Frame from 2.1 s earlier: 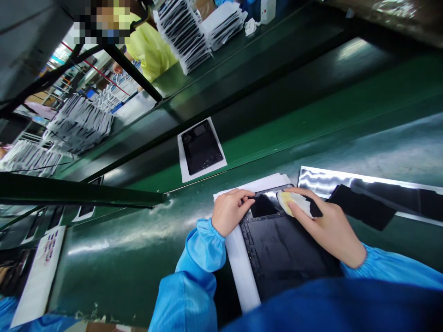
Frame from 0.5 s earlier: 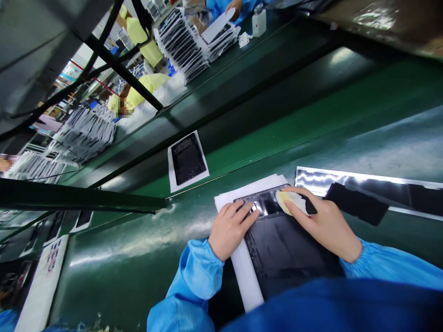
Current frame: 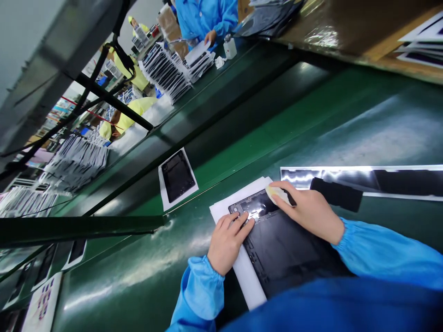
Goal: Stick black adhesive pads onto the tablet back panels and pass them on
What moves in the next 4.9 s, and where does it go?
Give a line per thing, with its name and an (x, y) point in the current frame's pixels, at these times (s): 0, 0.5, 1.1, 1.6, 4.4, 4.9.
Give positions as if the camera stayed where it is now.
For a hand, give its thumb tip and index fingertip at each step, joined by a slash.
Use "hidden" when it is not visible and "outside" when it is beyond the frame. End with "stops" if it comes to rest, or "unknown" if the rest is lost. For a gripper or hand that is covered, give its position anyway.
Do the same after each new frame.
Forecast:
yellow-white wiping pad: (278, 196) (278, 203) (301, 202) (298, 211) hidden hidden
black tablet back panel on white sheet: (280, 251) (280, 251) (286, 248) (284, 250) (224, 149) (223, 151)
left hand: (237, 229)/(253, 221) (236, 227)/(253, 219) (247, 196)/(248, 199) (238, 199)/(240, 201) (214, 154)/(207, 151) (205, 153)/(197, 151)
right hand: (272, 200)/(268, 190) (277, 204)/(271, 194) (307, 195)/(297, 193) (299, 204)/(286, 196) unknown

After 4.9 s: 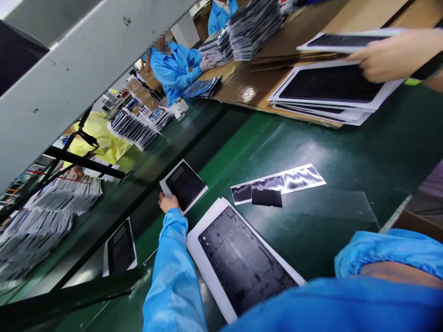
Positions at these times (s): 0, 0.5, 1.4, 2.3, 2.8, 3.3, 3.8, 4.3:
yellow-white wiping pad: hidden (319, 247) (290, 244) (260, 237) (245, 221) (229, 218) stops
black tablet back panel on white sheet: (185, 185) (159, 208) stops
black adhesive pad: (267, 197) (266, 198) (268, 204) (244, 221) (222, 227) stops
left hand: (172, 189)/(166, 189) (253, 201)/(254, 190) (269, 213)/(276, 196) (239, 234)/(237, 216) (207, 232)/(209, 224) (208, 233)/(211, 227) stops

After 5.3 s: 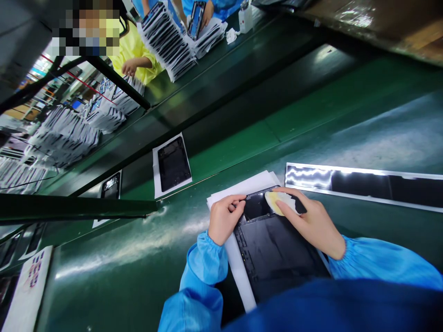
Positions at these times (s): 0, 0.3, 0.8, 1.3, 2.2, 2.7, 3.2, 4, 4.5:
left hand: (242, 203)/(246, 198) (242, 203)/(246, 198) (242, 203)/(246, 198) (241, 202)/(246, 198) (243, 206)/(246, 199) (246, 206)/(246, 197) (238, 216)/(245, 207) (243, 226)/(251, 219) (243, 225)/(253, 219)

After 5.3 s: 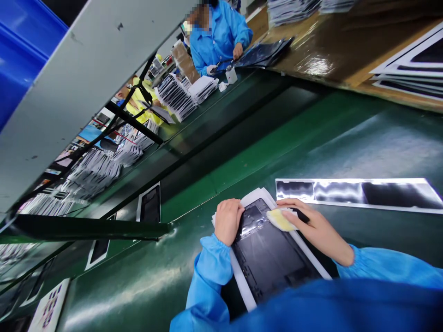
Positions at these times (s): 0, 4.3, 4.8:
black tablet back panel on white sheet: (274, 257) (171, 197) (171, 197)

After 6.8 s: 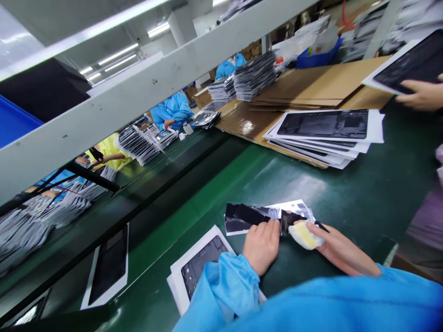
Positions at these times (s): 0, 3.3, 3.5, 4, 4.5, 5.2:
yellow-white wiping pad: (306, 235) (217, 249) stops
black adhesive pad: (293, 221) (201, 260) stops
glossy liner strip of black pads: (263, 218) (247, 218) stops
left hand: (270, 234)/(280, 225) (193, 262)/(198, 258) (193, 262)/(198, 258) (193, 262)/(198, 258) (195, 264)/(198, 258) (196, 265)/(199, 259)
right hand: (307, 225)/(295, 219) (214, 251)/(212, 241) (214, 252)/(211, 241) (213, 252)/(211, 242) stops

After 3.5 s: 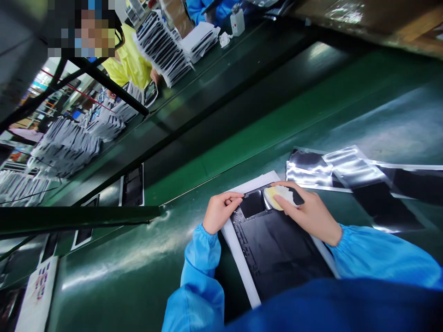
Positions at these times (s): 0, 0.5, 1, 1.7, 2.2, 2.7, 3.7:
left hand: (240, 200)/(244, 198) (240, 200)/(244, 197) (241, 201)/(244, 197) (241, 203)/(244, 198) (242, 203)/(243, 198) (235, 213)/(243, 203) (236, 226)/(249, 217)

